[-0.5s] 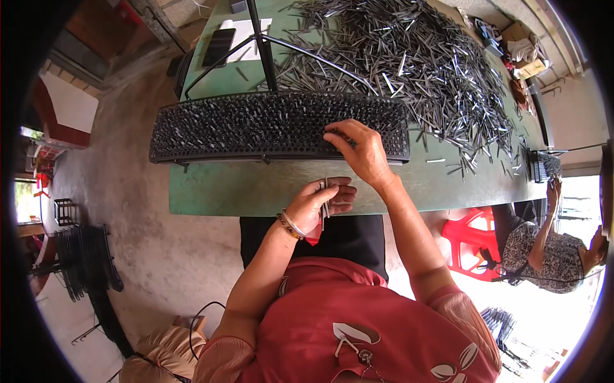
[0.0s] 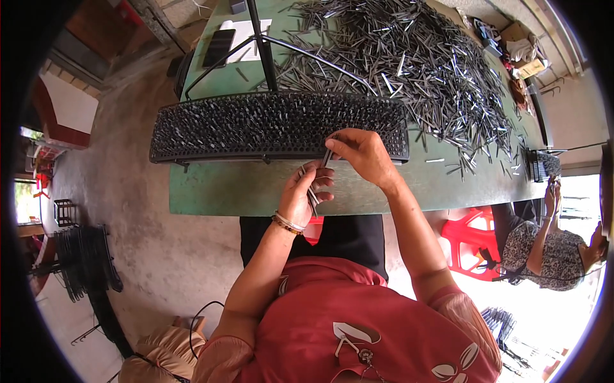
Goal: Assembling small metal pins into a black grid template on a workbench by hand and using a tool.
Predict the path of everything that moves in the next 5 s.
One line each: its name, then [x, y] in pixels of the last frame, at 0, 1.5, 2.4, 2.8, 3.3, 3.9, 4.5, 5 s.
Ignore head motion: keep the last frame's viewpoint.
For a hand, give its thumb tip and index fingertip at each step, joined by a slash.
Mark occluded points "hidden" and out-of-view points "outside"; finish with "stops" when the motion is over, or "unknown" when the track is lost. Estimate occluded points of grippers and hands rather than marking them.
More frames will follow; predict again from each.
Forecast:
bunch of thin metal pins: [312, 196] [305, 178] [295, 177] [302, 179] [311, 207] [311, 239] [316, 253] [319, 219]
left hand: [313, 169]/[323, 164] [316, 173]/[319, 172] [305, 171]/[313, 169] [312, 173]/[319, 173] [313, 188]/[322, 193] [318, 221]/[327, 226] [326, 234]/[336, 234] [324, 219]/[334, 206]
right hand: [330, 144]/[330, 141] [328, 162]/[328, 152] [334, 139]/[333, 130] [325, 138]/[326, 126] [325, 142]/[324, 128] [327, 143]/[327, 131] [338, 215]/[333, 215] [355, 135]/[358, 125]

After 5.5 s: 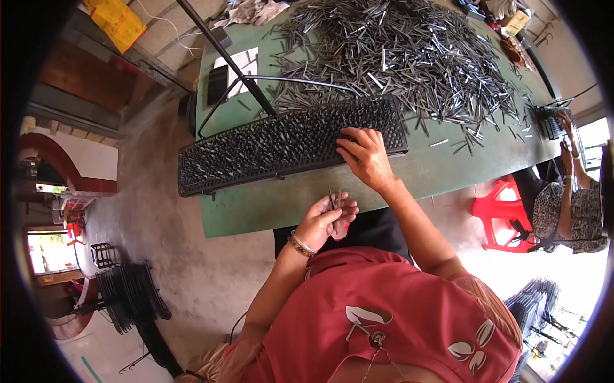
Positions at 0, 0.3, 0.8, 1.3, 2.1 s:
right hand: [343, 149]/[342, 140] [336, 187]/[338, 183] [340, 164]/[339, 161] [333, 151]/[333, 143] [336, 150]/[332, 142]

